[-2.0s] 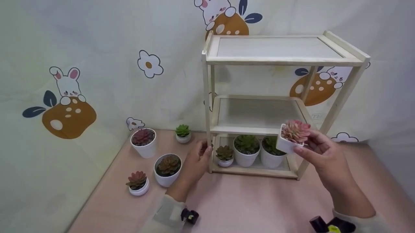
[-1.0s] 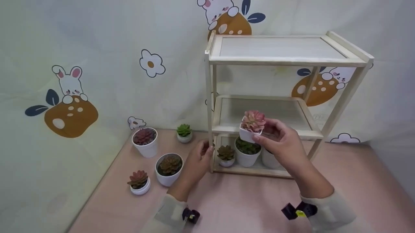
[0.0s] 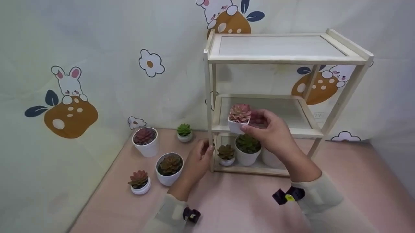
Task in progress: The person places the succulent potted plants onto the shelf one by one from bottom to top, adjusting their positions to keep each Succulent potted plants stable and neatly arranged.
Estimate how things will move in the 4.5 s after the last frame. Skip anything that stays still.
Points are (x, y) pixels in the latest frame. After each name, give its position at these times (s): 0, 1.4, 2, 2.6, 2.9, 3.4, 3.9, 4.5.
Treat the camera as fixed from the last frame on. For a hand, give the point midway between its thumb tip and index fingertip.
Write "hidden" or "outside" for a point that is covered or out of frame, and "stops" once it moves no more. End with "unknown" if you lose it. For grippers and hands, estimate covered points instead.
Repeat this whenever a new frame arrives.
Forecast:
pink succulent in square white pot: (239, 118) (236, 111) stops
right hand: (242, 123) (239, 120) (239, 121) (239, 122) (241, 124) (261, 132) (295, 138) (318, 149)

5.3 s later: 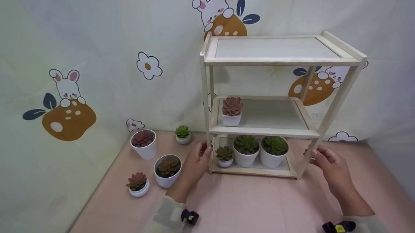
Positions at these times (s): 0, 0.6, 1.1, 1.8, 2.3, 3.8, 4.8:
left hand: (209, 146) (209, 146) (209, 146) (175, 154) (146, 164) (138, 186) (139, 186)

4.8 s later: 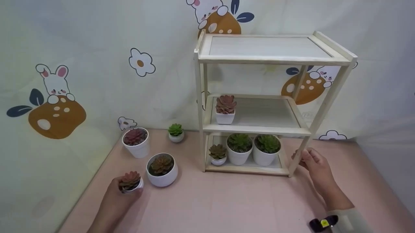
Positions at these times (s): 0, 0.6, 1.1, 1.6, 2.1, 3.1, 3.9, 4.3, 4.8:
reddish succulent in small ribbed white pot: (132, 183) (132, 179) (134, 174) (145, 171) (171, 164) (219, 148) (243, 132) (246, 127) (250, 122)
left hand: (131, 185) (133, 180) (134, 177) (143, 174) (169, 166) (216, 152) (239, 136) (243, 132) (245, 128)

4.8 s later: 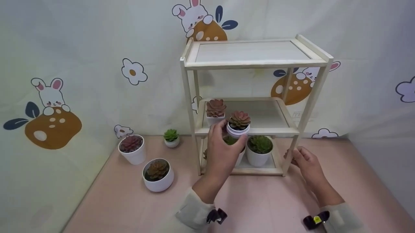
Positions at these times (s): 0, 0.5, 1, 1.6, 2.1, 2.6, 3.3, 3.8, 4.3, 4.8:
reddish succulent in small ribbed white pot: (239, 124) (239, 121) (239, 119) (240, 118) stops
left hand: (235, 130) (236, 127) (235, 125) (235, 125) (235, 125) (235, 126) (234, 130) (221, 136) (206, 145) (188, 150)

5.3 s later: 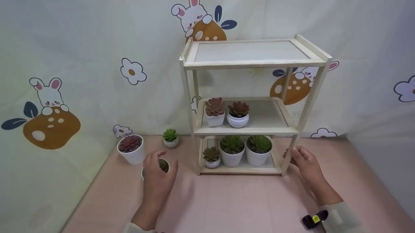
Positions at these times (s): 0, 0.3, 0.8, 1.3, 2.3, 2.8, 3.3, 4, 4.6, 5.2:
brown succulent in wide round white pot: (160, 169) (160, 169) (160, 172) (159, 173) (158, 173) (157, 173) (160, 172) (168, 172) (177, 172) (183, 171)
left hand: (169, 158) (162, 161) (157, 166) (155, 172) (153, 175) (153, 174) (155, 172) (162, 174) (171, 174) (176, 172)

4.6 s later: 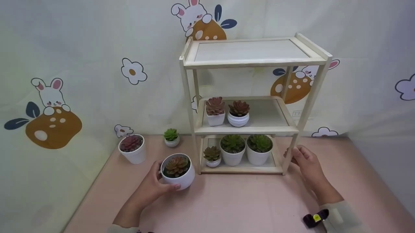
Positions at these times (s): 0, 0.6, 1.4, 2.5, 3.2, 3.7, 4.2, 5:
brown succulent in wide round white pot: (178, 171) (183, 169) (191, 167) (225, 155) (243, 145) (254, 138) (262, 133) (267, 126)
left hand: (172, 173) (177, 172) (185, 169) (221, 159) (238, 148) (249, 142) (256, 137) (260, 131)

